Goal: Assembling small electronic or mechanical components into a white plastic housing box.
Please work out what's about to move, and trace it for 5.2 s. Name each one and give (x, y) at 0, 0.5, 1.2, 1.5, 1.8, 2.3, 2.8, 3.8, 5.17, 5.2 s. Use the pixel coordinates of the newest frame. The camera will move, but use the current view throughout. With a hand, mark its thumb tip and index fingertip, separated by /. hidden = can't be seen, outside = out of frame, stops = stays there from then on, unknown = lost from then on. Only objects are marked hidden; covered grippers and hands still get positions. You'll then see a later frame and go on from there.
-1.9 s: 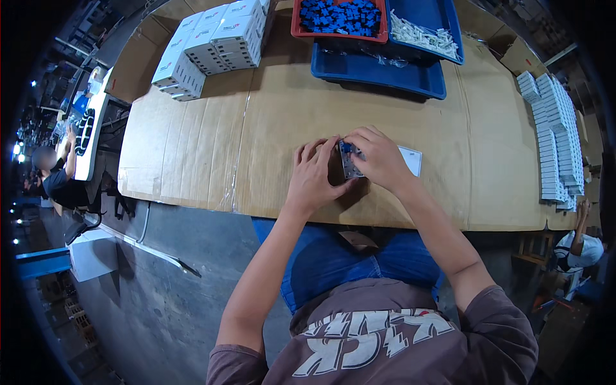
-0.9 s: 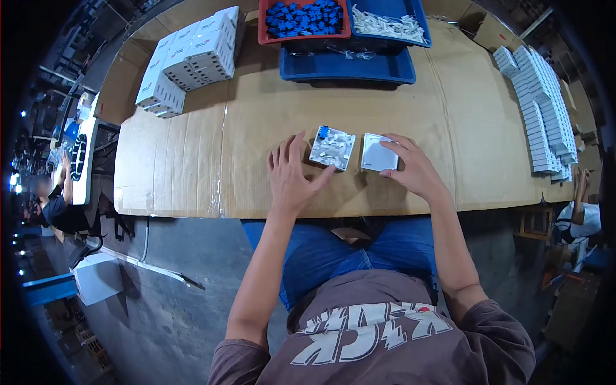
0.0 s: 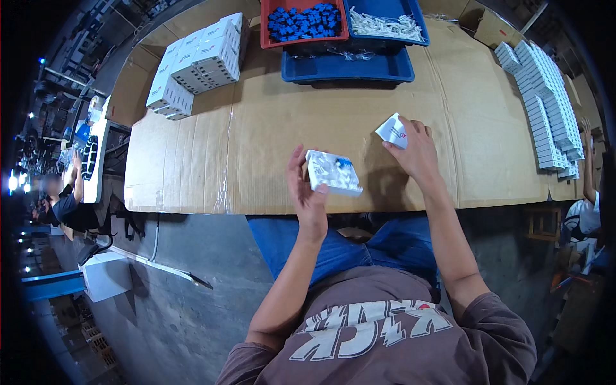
white plastic housing base with blue connector: (333, 173) (345, 188) (354, 195) (354, 197) (354, 200) (357, 200) (357, 200) (357, 195) (351, 206) (351, 207)
white square lid with logo: (393, 131) (408, 137) (355, 171) (350, 179) (348, 186) (348, 187) (347, 186) (350, 182) (357, 200) (357, 201)
left hand: (323, 181)/(305, 147) (316, 171)/(353, 158) (327, 178)/(361, 171) (325, 181)/(359, 172) (326, 182)/(358, 174) (329, 182)/(361, 175) (337, 180)/(365, 178) (330, 178)/(361, 170) (329, 180)/(355, 174) (329, 180)/(356, 174)
right hand: (388, 144)/(403, 117) (439, 119)/(394, 108) (365, 165)/(342, 160) (358, 180)/(340, 170) (353, 189)/(339, 182) (351, 187)/(339, 184) (350, 186)/(342, 187) (355, 181)/(342, 177) (360, 215)/(346, 181) (360, 218)/(345, 182)

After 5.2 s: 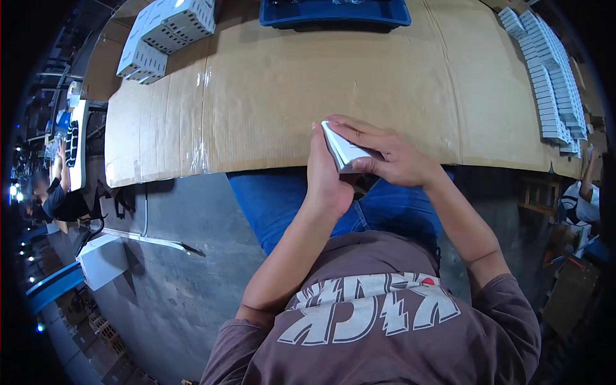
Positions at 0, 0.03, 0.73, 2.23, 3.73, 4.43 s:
white plastic housing base with blue connector: (341, 157) (341, 158) (358, 140) (354, 137) (366, 138) (365, 148)
white square lid with logo: (346, 146) (346, 148) (365, 142) (356, 146) (367, 146) (366, 155)
left hand: (314, 127)/(345, 120) (314, 127)/(345, 121) (365, 148)/(357, 126) (354, 156)/(343, 126) (354, 159)/(341, 133) (352, 159)/(346, 138)
right hand: (351, 166)/(333, 126) (351, 170)/(333, 128) (366, 156)/(375, 86) (365, 159)/(360, 132) (378, 147)/(373, 123) (374, 157)/(369, 134)

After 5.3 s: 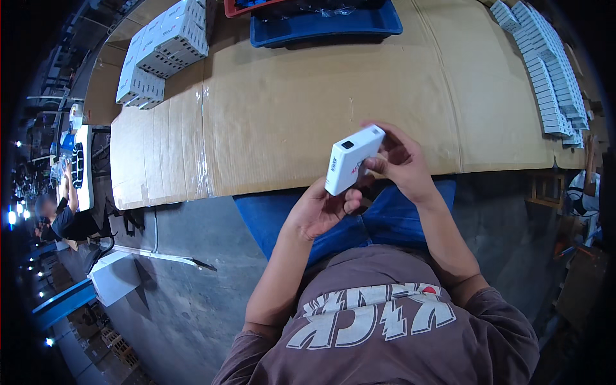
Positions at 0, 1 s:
white plastic housing base with blue connector: (353, 159) (373, 146)
white square lid with logo: (359, 163) (363, 143)
left hand: (329, 169)/(356, 167) (354, 177)/(330, 139)
right hand: (366, 165)/(364, 133) (360, 175)/(378, 109)

